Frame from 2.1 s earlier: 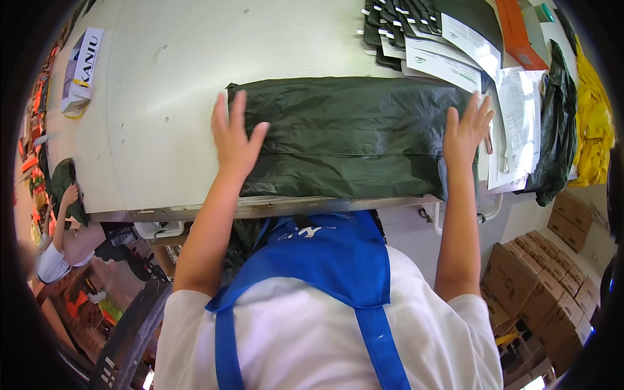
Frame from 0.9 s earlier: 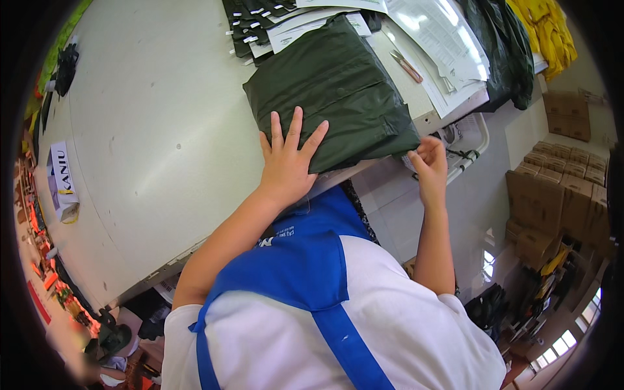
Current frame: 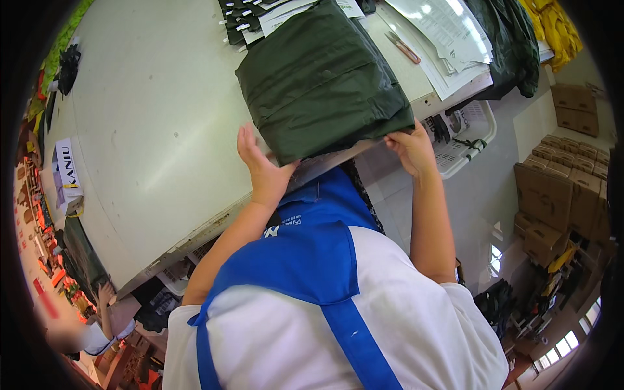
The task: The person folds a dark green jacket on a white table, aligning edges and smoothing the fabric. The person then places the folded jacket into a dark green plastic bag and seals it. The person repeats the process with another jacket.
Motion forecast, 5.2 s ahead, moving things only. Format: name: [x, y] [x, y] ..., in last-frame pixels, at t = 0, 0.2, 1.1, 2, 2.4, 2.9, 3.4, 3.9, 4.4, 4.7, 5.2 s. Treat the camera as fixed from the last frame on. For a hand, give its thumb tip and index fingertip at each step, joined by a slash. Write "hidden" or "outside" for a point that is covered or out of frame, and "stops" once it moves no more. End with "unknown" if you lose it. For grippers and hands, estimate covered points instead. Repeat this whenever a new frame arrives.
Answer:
dark green jacket: [324, 86] [323, 84] [297, 90] [283, 90] [283, 100] [289, 105] [290, 104] [287, 101] [283, 95] [283, 98] [300, 89]
left hand: [298, 156]/[248, 122] [290, 153]/[253, 126] [331, 162]/[330, 161] [318, 147]/[309, 135] [239, 158]/[215, 154] [223, 143]/[218, 134] [316, 172]/[317, 166] [323, 160]/[323, 157] [325, 152]/[331, 143] [330, 148]/[334, 144] [330, 144]/[330, 128]
right hand: [390, 132]/[391, 118] [383, 125]/[387, 111] [365, 107]/[365, 104] [340, 51]/[334, 47] [335, 78]/[336, 68] [357, 75]/[364, 61] [363, 104]/[366, 92] [351, 144]/[355, 136] [351, 124]/[352, 118] [330, 49]/[340, 52] [357, 99]/[356, 97]

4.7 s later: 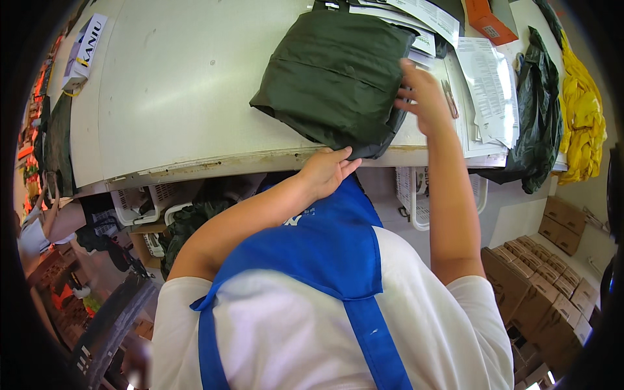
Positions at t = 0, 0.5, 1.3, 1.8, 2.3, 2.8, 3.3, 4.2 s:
dark green jacket: [333, 83] [351, 84] [324, 91] [307, 103] [304, 98] [272, 156] [334, 147] [349, 64]
dark green storage bag with label: hidden outside outside outside outside outside outside [258, 71]
left hand: [349, 149]/[354, 147] [351, 144]/[357, 132] [309, 127]/[311, 123] [302, 135]/[298, 124] [329, 133]/[340, 137] [258, 110]/[267, 95] [379, 14]/outside [230, 125]/[220, 124]
right hand: [401, 66]/[402, 73] [394, 119]/[393, 118] [365, 90]/[393, 82] [353, 103]/[351, 86] [332, 168]/[354, 102] [341, 174]/[320, 134] [373, 200]/[380, 152] [368, 105]/[375, 85]

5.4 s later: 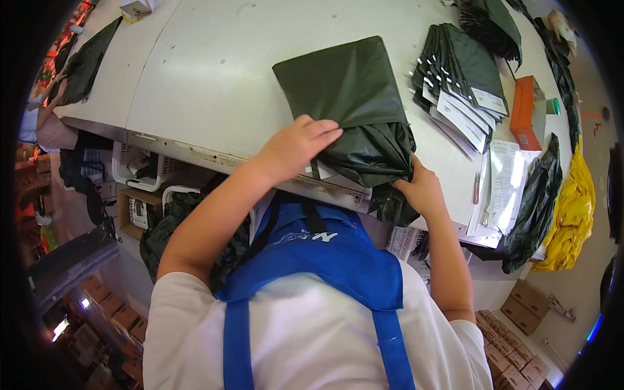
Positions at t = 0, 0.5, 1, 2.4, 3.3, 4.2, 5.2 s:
dark green jacket: [375, 158] [374, 182] [384, 193] [423, 167] [367, 171] [372, 189] [351, 177]
dark green storage bag with label: [341, 93] [338, 96] [406, 97] [421, 105] [385, 117] [378, 128] [369, 117]
left hand: [315, 146]/[340, 131] [368, 145]/[370, 130] [375, 153]/[398, 145] [359, 159]/[358, 133] [331, 152]/[341, 143] [349, 181]/[345, 142] [335, 169]/[337, 131]
right hand: [395, 182]/[408, 152] [372, 183]/[394, 152] [397, 168]/[396, 162] [447, 136]/[435, 126] [396, 141]/[402, 129] [379, 147]/[386, 128] [343, 137]/[348, 115]

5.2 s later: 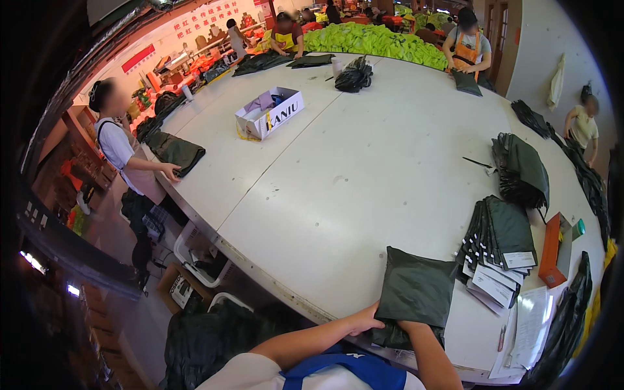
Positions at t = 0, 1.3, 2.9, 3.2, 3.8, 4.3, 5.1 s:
dark green jacket: [394, 334] [389, 342] [382, 311] [387, 310] [387, 312] [390, 312] [393, 314]
dark green storage bag with label: [417, 291] [415, 299] [407, 327] [413, 328] [412, 329] [417, 326] [421, 327]
left hand: [383, 327]/[390, 299] [378, 346]/[382, 314] [383, 297]/[374, 288] [382, 286]/[382, 286] [397, 285]/[400, 293] [404, 281]/[414, 292] [396, 300]/[396, 298]
right hand: [394, 304]/[402, 287] [389, 288]/[397, 270] [396, 283]/[407, 271] [404, 289]/[411, 277] [418, 297]/[420, 280] [417, 300]/[414, 279] [423, 288]/[419, 280]

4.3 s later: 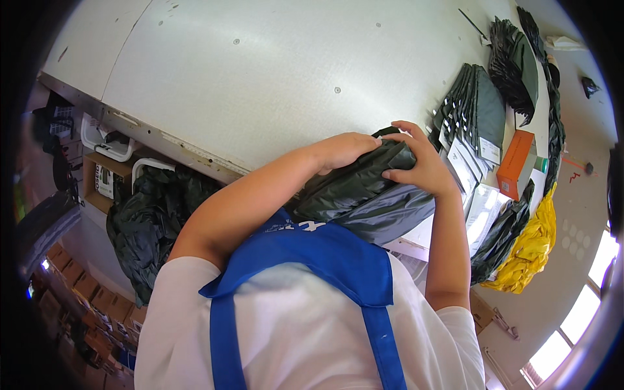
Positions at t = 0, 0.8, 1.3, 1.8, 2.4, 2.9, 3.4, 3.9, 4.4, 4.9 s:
dark green jacket: [353, 182] [355, 183] [349, 181] [350, 185] [345, 189] [334, 181] [361, 155] [365, 150] [361, 136] [377, 131]
dark green storage bag with label: [390, 211] [391, 209] [380, 210] [382, 211] [383, 199] [374, 192] [400, 167] [396, 166] [393, 163] [392, 162]
left hand: [377, 141]/[385, 156] [357, 158]/[356, 154] [363, 132]/[362, 127] [369, 130]/[364, 130] [377, 140]/[375, 136] [305, 176]/[304, 168] [334, 171]/[334, 169] [335, 175]/[329, 175] [339, 163]/[333, 147] [350, 152]/[348, 145]
right hand: [392, 175]/[390, 141] [405, 162]/[395, 143] [390, 160]/[386, 138] [386, 156]/[387, 136] [382, 131]/[398, 115] [371, 140]/[384, 123] [354, 188]/[358, 164] [345, 186]/[347, 162] [338, 188]/[355, 147] [337, 189]/[349, 144]

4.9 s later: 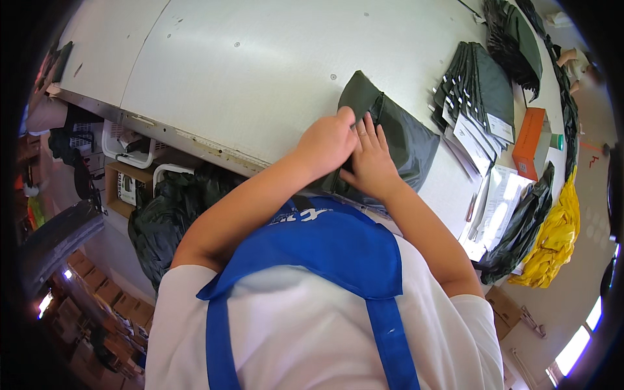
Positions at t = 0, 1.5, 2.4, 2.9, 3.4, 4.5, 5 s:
dark green jacket: [373, 109] [369, 111] [371, 122] [380, 113] [386, 102] hidden hidden
dark green storage bag with label: [393, 138] [393, 147] [394, 151] [394, 145] [383, 145] stops
left hand: [348, 131]/[346, 125] [350, 137]/[347, 131] [349, 140]/[346, 135] [344, 154]/[338, 151] [339, 154]/[336, 152] [341, 155]/[338, 151] [351, 109]/[340, 101]
right hand: [342, 172]/[348, 125] [354, 164]/[369, 139] [349, 158]/[353, 156] [349, 151]/[353, 147] [365, 123]/[369, 121] [385, 104]/[388, 98] [374, 120]/[381, 113]

